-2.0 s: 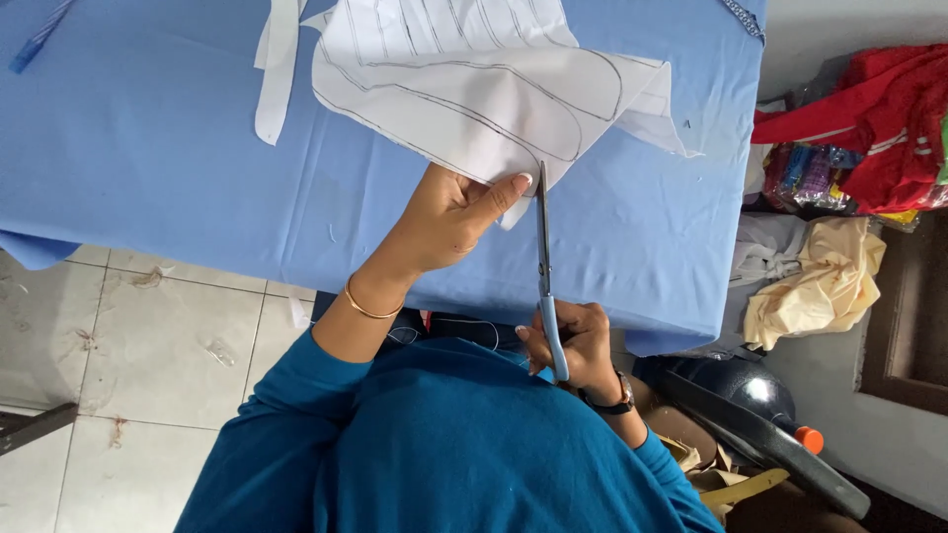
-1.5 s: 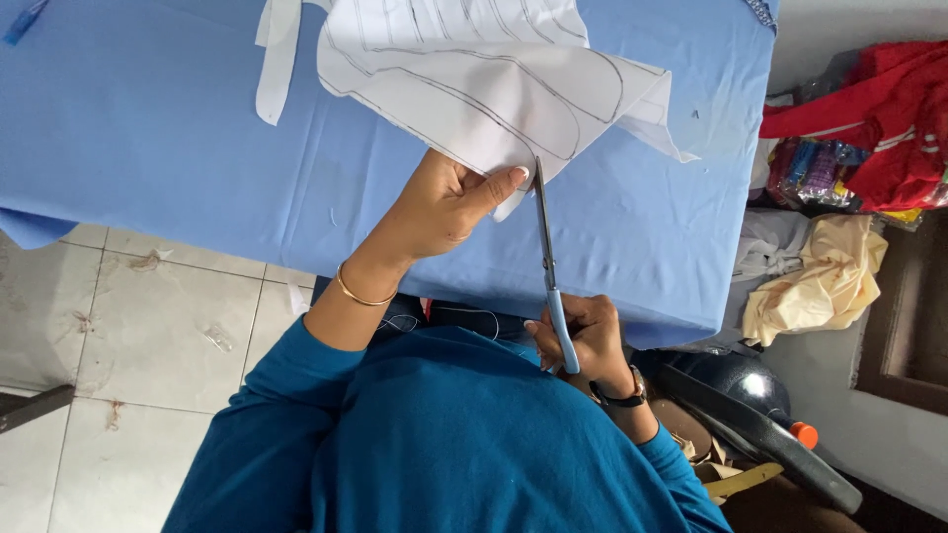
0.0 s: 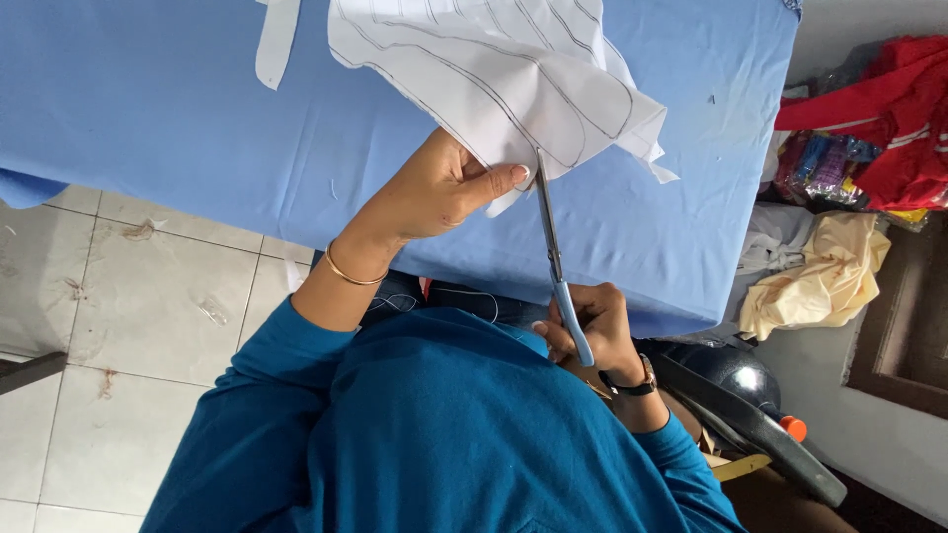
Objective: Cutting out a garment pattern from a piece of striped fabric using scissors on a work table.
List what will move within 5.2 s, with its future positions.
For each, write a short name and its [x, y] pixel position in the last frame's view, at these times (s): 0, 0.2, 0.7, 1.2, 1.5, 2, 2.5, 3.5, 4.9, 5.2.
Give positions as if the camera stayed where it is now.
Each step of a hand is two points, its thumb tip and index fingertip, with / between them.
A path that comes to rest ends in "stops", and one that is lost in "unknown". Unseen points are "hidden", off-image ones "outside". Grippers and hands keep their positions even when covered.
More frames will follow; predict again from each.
blue-handled scissors: [555, 262] [555, 263] [554, 266] [524, 276] [530, 268] [548, 244] [508, 273] stops
white fabric with drawn lines: [501, 68] [500, 70] [498, 75] [497, 76] [520, 73] [575, 47] [540, 90] [544, 90] [533, 93] [531, 94]
left hand: [524, 172]/[545, 121] [523, 174]/[545, 123] [497, 168]/[508, 121] [450, 137]/[433, 101] [480, 100]/outside [516, 75]/outside [470, 173]/[463, 100] [484, 183]/[477, 96] [468, 199]/[468, 116] [467, 202]/[467, 120]
right hand: [532, 326]/[552, 333] [531, 324]/[552, 335] [534, 324]/[557, 338] [520, 335]/[541, 348] [518, 324]/[548, 335] [520, 305]/[544, 322] [495, 331]/[519, 347] [488, 326]/[508, 349] [488, 332]/[514, 345] [489, 334]/[515, 346]

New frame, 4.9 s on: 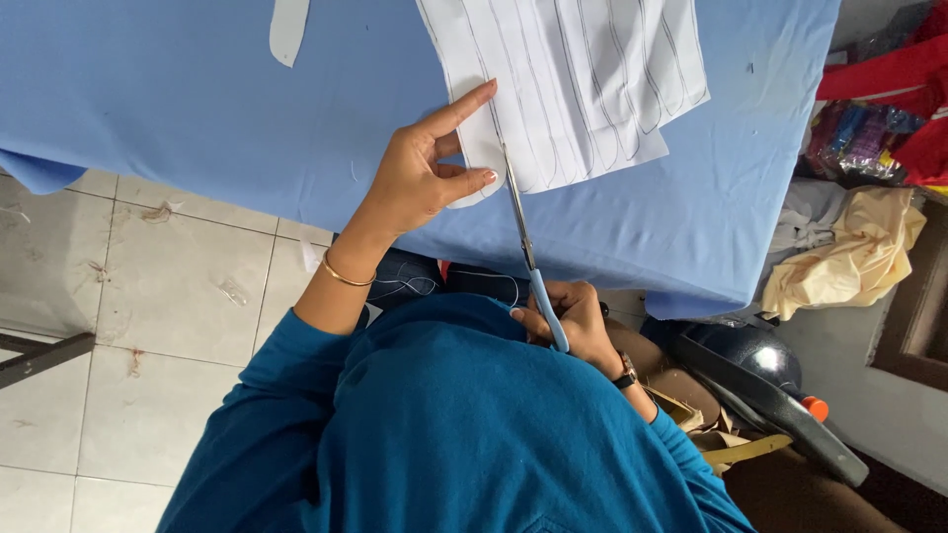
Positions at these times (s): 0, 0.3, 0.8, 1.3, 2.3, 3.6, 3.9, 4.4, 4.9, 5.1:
blue-handled scissors: [529, 250] [528, 251] [527, 254] [525, 255] [521, 250] [512, 248] [513, 248] [510, 243] stops
white fabric with drawn lines: [563, 62] [561, 64] [561, 66] [560, 69] [557, 72] [553, 80] [553, 81] [550, 77] stops
left hand: [492, 177]/[493, 89] [491, 180]/[492, 94] [492, 182]/[492, 95] [493, 186]/[491, 99] [494, 194]/[478, 89] [477, 156]/[454, 70] [476, 160]/[451, 65] [480, 163]/[454, 66] stops
right hand: [511, 314]/[537, 326] [512, 315]/[538, 327] [515, 319]/[541, 331] [512, 316]/[541, 331] [506, 313]/[535, 328] [497, 306]/[518, 322] [499, 314]/[524, 324] [498, 303]/[518, 320] [502, 298]/[528, 316] [499, 297]/[518, 315]

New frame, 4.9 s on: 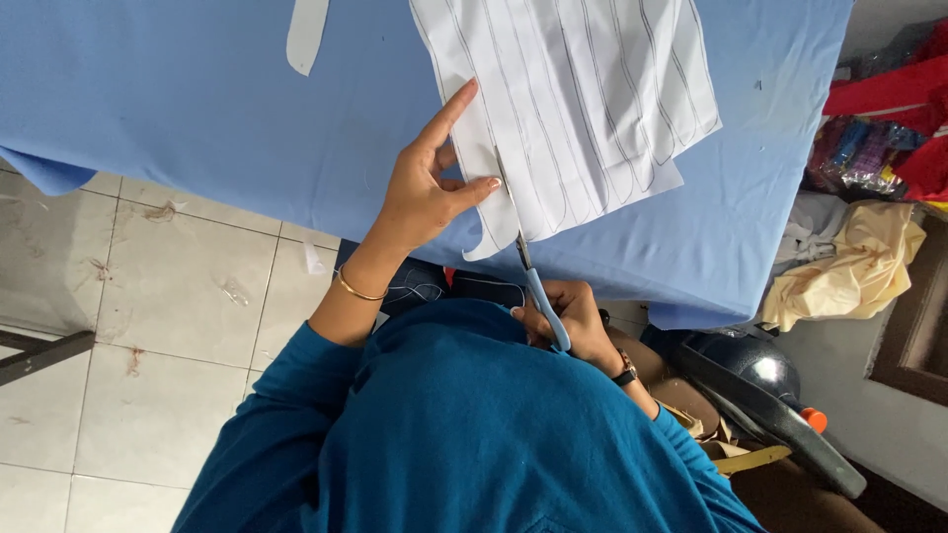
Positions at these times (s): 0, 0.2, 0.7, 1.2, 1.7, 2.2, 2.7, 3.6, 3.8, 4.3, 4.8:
blue-handled scissors: [524, 252] [522, 252] [520, 247] [516, 247] [512, 241] [512, 234] [508, 234] [509, 232] [508, 235] [507, 235] [508, 225]
left hand: [497, 181]/[475, 86] [496, 183]/[475, 87] [499, 188]/[476, 92] [499, 193]/[475, 99] [497, 195]/[477, 100] [495, 193]/[464, 87] [495, 200]/[464, 91] [498, 211]/[462, 101] [480, 178]/[445, 88] [468, 138]/[443, 61] [471, 151]/[442, 71]
right hand: [512, 309]/[537, 327] [509, 307]/[528, 326] [505, 305]/[530, 324] [500, 302]/[525, 324] [494, 296]/[514, 317] [496, 296]/[516, 316] [494, 291]/[508, 315] [492, 289]/[507, 313] [489, 285]/[508, 308] [489, 292]/[511, 309] [498, 294]/[522, 308]

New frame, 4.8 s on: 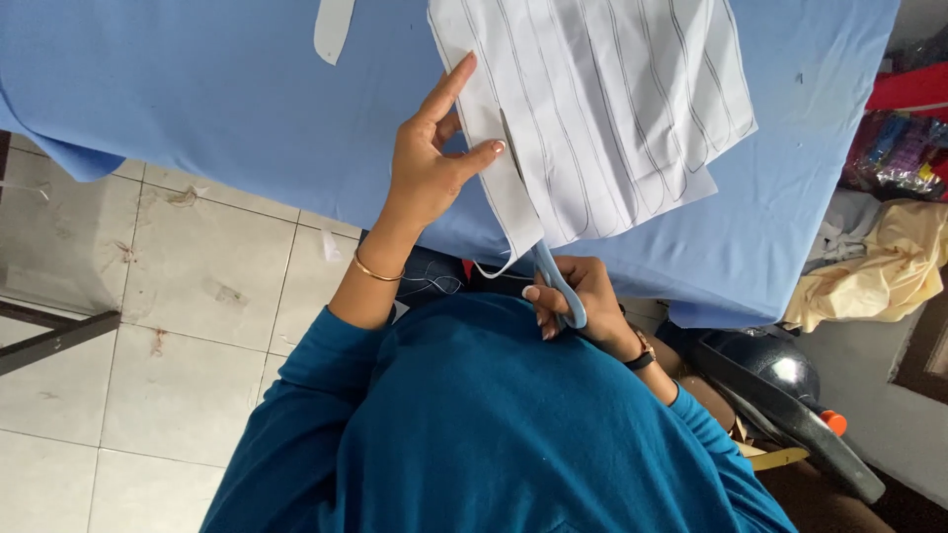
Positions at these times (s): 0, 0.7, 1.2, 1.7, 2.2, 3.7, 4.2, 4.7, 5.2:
left hand: [499, 144]/[473, 61] [496, 150]/[466, 63] [497, 150]/[467, 63] [505, 171]/[475, 74] [505, 179]/[469, 81] [503, 185]/[463, 85] [503, 186]/[465, 88] [502, 188]/[465, 91] [479, 124]/[435, 36]
right hand: [521, 290]/[545, 305] [503, 284]/[531, 307] [506, 272]/[529, 297] [562, 277]/[550, 295] [530, 294]/[537, 292] [525, 296]/[523, 290] [521, 291]/[525, 294] [516, 291]/[525, 296] [511, 289]/[532, 301]

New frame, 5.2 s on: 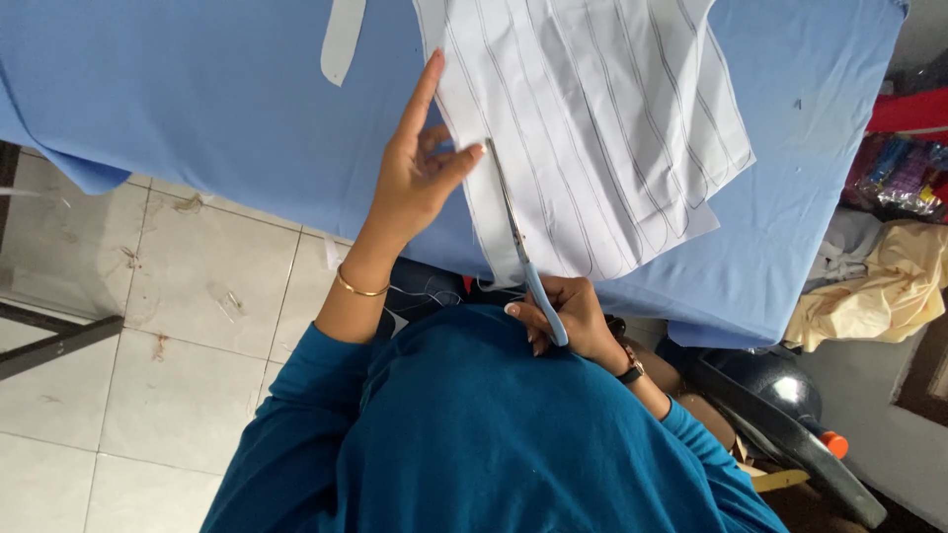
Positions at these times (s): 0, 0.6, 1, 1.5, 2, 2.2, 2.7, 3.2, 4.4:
blue-handled scissors: [521, 246] [519, 241] [517, 241] [518, 232] [520, 229] [517, 219] stops
left hand: [481, 149]/[439, 64] [478, 149]/[438, 60] [481, 152]/[442, 59] [483, 156]/[440, 61] [486, 162]/[443, 65] [490, 166]/[446, 69] [490, 168]/[445, 71] [492, 171]/[448, 73] [467, 90]/outside
right hand: [509, 309]/[530, 321] [512, 309]/[538, 318] [504, 307]/[532, 321] [512, 303]/[535, 309] [512, 299]/[538, 309] [513, 294]/[535, 302] [504, 290]/[532, 307] [508, 283]/[529, 296] [502, 295]/[525, 297]

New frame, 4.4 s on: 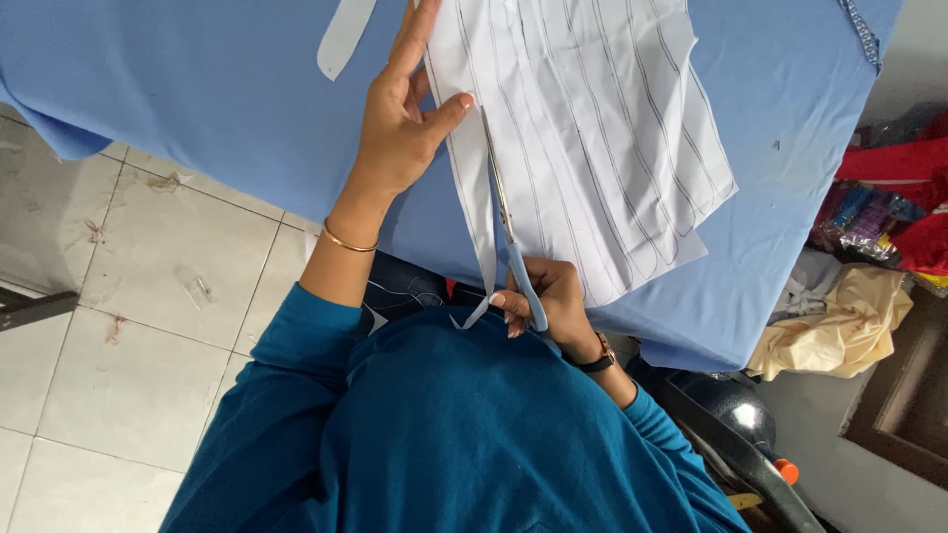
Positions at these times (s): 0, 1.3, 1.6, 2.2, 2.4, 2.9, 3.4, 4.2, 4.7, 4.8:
blue-handled scissors: [507, 222] [510, 222] [512, 216] [514, 207] stops
left hand: [474, 93]/outside [479, 109]/[430, 1] [481, 115]/[433, 4] [485, 123]/[442, 13] [486, 123]/[439, 13] [490, 130]/[445, 19] [477, 100]/[438, 3] [473, 88]/outside [477, 96]/outside [477, 99]/outside
right hand: [490, 298]/[511, 302] [494, 296]/[517, 305] [493, 293]/[518, 301] [495, 289]/[516, 296] [494, 285]/[517, 296] [495, 284]/[517, 291] [492, 274]/[514, 286] [492, 292]/[518, 293] stops

